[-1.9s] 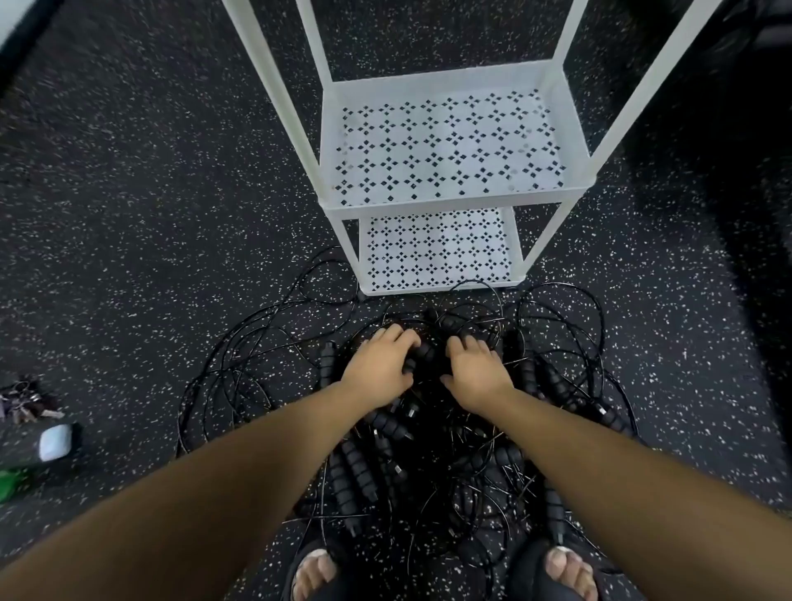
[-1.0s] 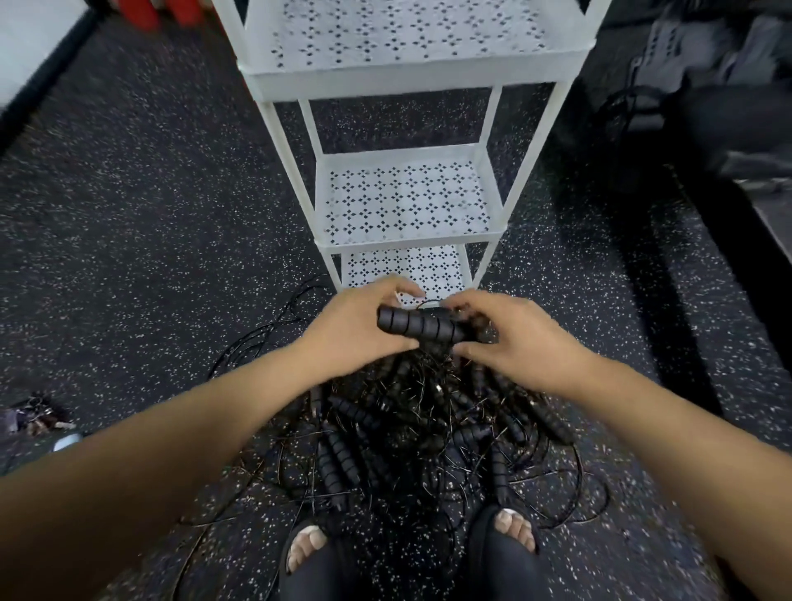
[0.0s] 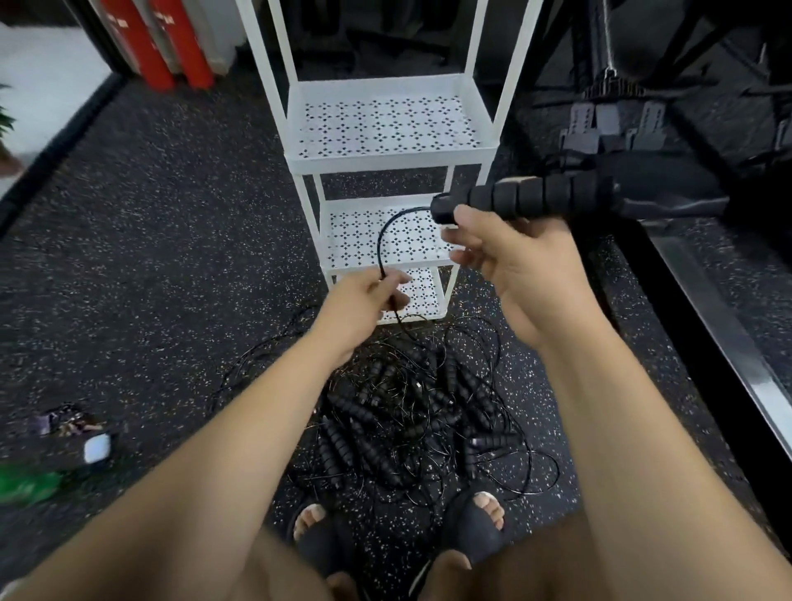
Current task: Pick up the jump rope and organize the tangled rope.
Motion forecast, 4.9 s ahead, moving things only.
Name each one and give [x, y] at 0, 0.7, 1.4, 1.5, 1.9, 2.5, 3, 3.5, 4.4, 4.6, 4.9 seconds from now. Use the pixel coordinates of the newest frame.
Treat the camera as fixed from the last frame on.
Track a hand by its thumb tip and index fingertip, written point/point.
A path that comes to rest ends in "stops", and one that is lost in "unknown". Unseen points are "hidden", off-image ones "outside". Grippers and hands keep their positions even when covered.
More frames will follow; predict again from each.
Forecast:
black jump rope with ribbed foam handles: [514, 201] [404, 304] [419, 305] [418, 303] [434, 282] [501, 278] [465, 326] [419, 305] [465, 308] [466, 303] [481, 283]
left hand: [395, 274]/[409, 279] [327, 224]/[335, 213] [411, 226]/[424, 218] [418, 226]/[430, 215] [405, 211]/[422, 216] [454, 354]/[452, 359] [412, 281]/[410, 310] [384, 242]/[399, 256] [432, 295]/[430, 270] [428, 287]/[431, 276] [419, 307]/[412, 308]
right hand: [460, 213]/[469, 206] [412, 302]/[384, 255] [387, 319]/[396, 316] [385, 313]/[396, 311] [404, 289]/[411, 291] [481, 212]/[497, 216] [426, 287]/[432, 285] [389, 316]/[402, 318] [422, 268]/[435, 272] [426, 261]/[441, 266] [458, 227]/[469, 228]

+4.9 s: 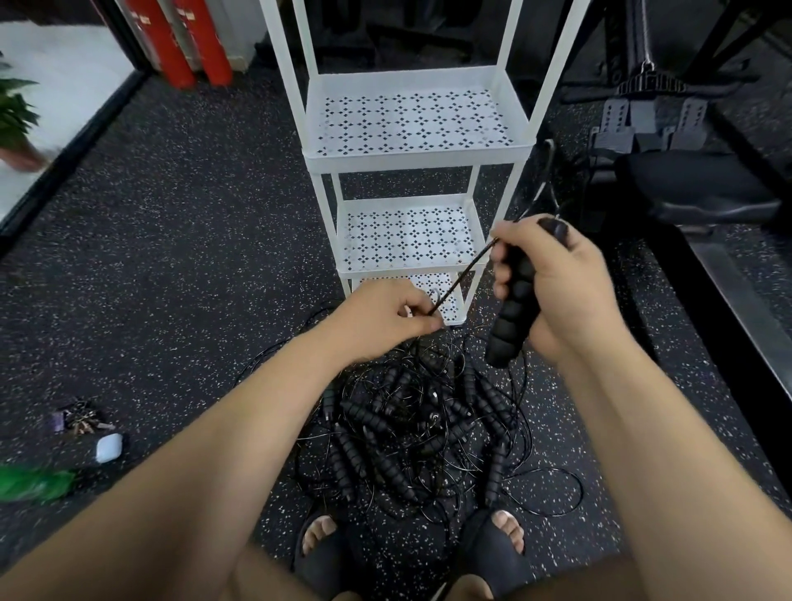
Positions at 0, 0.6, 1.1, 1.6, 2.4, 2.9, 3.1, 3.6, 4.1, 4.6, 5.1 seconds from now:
black jump rope with ribbed foam handles: [517, 297] [477, 334] [524, 298] [490, 328] [520, 301] [508, 309] [511, 308] [510, 323] [496, 324] [533, 299] [501, 322]
left hand: [444, 320]/[437, 320] [443, 303]/[439, 308] [430, 313]/[417, 322] [442, 293]/[433, 303] [412, 321]/[412, 310] [457, 324]/[440, 315] [452, 316]/[449, 319] [445, 293]/[443, 294] [433, 322]/[434, 311] [421, 296]/[418, 294] [447, 289]/[442, 276]
right hand: [494, 234]/[507, 236] [437, 283]/[447, 292] [505, 231]/[523, 236] [450, 270]/[459, 271] [495, 234]/[510, 238] [477, 239]/[489, 246] [482, 233]/[496, 243] [476, 255]/[486, 256] [465, 261]/[472, 263] [517, 228]/[530, 231] [466, 261]/[473, 265]

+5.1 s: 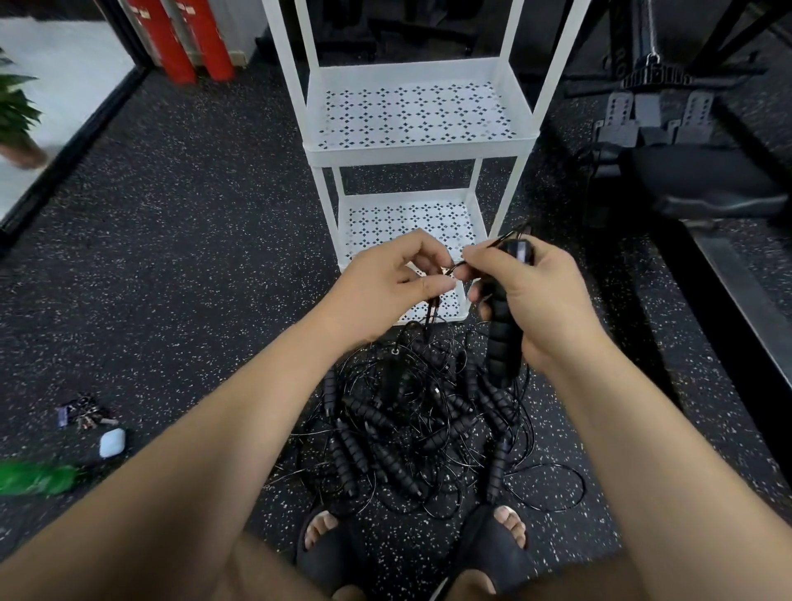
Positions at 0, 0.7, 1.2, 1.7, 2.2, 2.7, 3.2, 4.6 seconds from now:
black jump rope with ribbed foam handles: [504, 316] [538, 296] [548, 290] [560, 283] [547, 287] [525, 298] [528, 293] [507, 307]
left hand: [450, 283]/[444, 270] [432, 350]/[432, 338] [422, 346]/[439, 345] [392, 341]/[382, 347] [388, 300]/[401, 305] [435, 295]/[432, 298] [410, 289]/[425, 302] [468, 346]/[441, 318]
right hand: [469, 255]/[476, 259] [512, 228]/[522, 229] [533, 213]/[547, 220] [550, 205]/[565, 211] [532, 212]/[546, 218] [506, 224]/[517, 228] [511, 219]/[523, 224] [472, 237]/[480, 240]

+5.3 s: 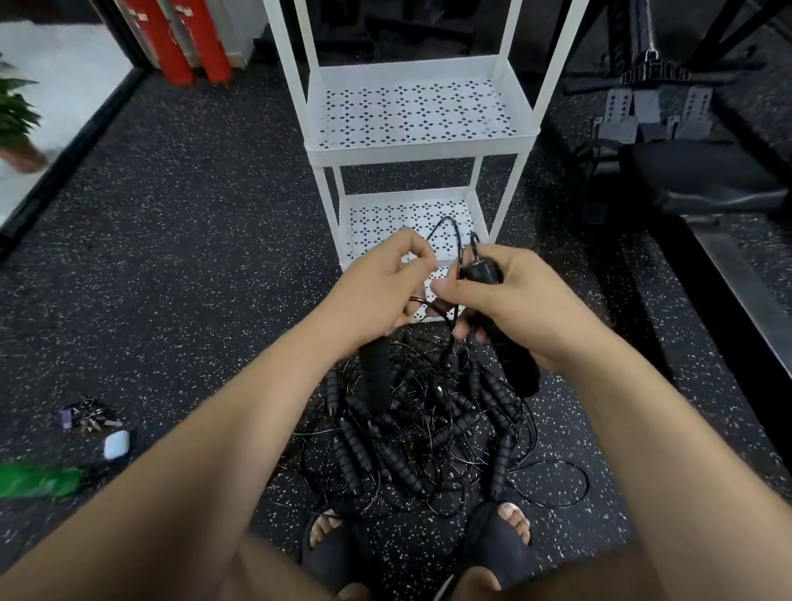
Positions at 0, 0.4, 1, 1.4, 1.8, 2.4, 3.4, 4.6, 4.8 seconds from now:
black jump rope with ribbed foam handles: [497, 328] [496, 326] [535, 294] [522, 295] [511, 301] [514, 327] [477, 288] [493, 338] [496, 330]
left hand: [426, 265]/[430, 272] [433, 236]/[443, 300] [396, 291]/[394, 295] [439, 306]/[424, 335] [482, 316]/[472, 286] [449, 286]/[430, 281] [458, 293]/[439, 258] [426, 268]/[415, 211] [416, 281]/[412, 211]
right hand: [435, 285]/[454, 291] [433, 281]/[452, 280] [502, 226]/[513, 234] [495, 220]/[506, 227] [478, 223]/[491, 229] [451, 267]/[472, 274] [456, 301]/[466, 311] [433, 296]/[447, 289] [448, 280]/[449, 275]

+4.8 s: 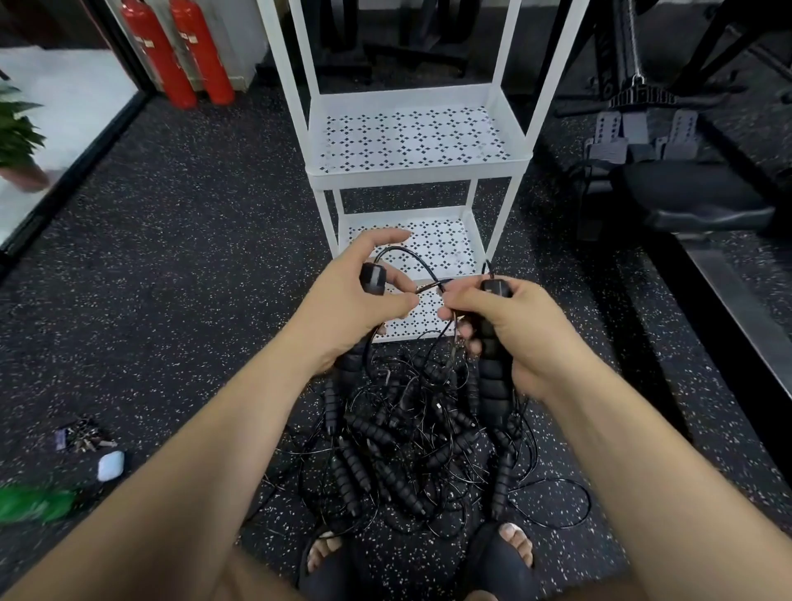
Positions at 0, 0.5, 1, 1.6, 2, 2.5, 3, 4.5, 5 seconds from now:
black jump rope with ribbed foam handles: [494, 349] [523, 335] [518, 352] [504, 368] [474, 351] [493, 316] [540, 296] [518, 305] [503, 282]
left hand: [415, 301]/[410, 234] [386, 276]/[409, 269] [354, 266]/[377, 253] [347, 242]/[371, 228] [372, 230]/[390, 211] [431, 251]/[440, 222] [405, 252]/[425, 261] [431, 198]/[447, 194] [454, 202]/[486, 177]
right hand: [446, 301]/[447, 296] [485, 291]/[471, 276] [462, 317]/[454, 310] [454, 334]/[454, 339] [430, 288]/[429, 297] [476, 229]/[469, 223] [542, 194]/[536, 191] [607, 168]/[493, 219] [480, 179]/[488, 187]

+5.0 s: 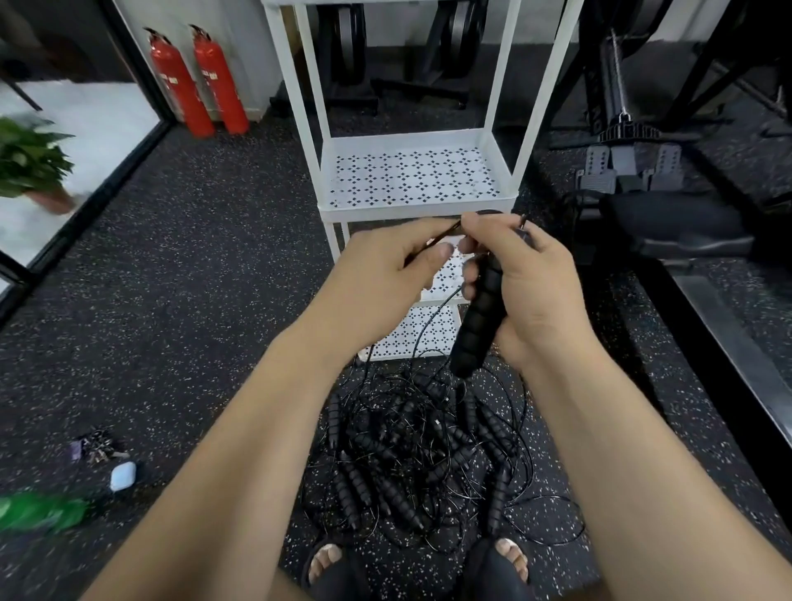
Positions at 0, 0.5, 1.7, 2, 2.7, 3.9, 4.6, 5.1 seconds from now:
black jump rope with ribbed foam handles: [483, 310] [501, 326] [477, 339] [479, 329] [525, 316] [536, 303] [474, 334] [541, 301]
left hand: [442, 244]/[468, 224] [387, 257]/[405, 258] [426, 265]/[439, 273] [430, 280]/[435, 292] [397, 263]/[414, 270] [416, 297]/[425, 304] [429, 246]/[445, 255] [429, 320]/[435, 327]
right hand: [462, 227]/[469, 233] [481, 242]/[473, 255] [439, 263]/[442, 277] [447, 261]/[455, 267] [501, 238]/[494, 240] [530, 200]/[492, 223] [420, 289]/[434, 304] [537, 214]/[550, 233]

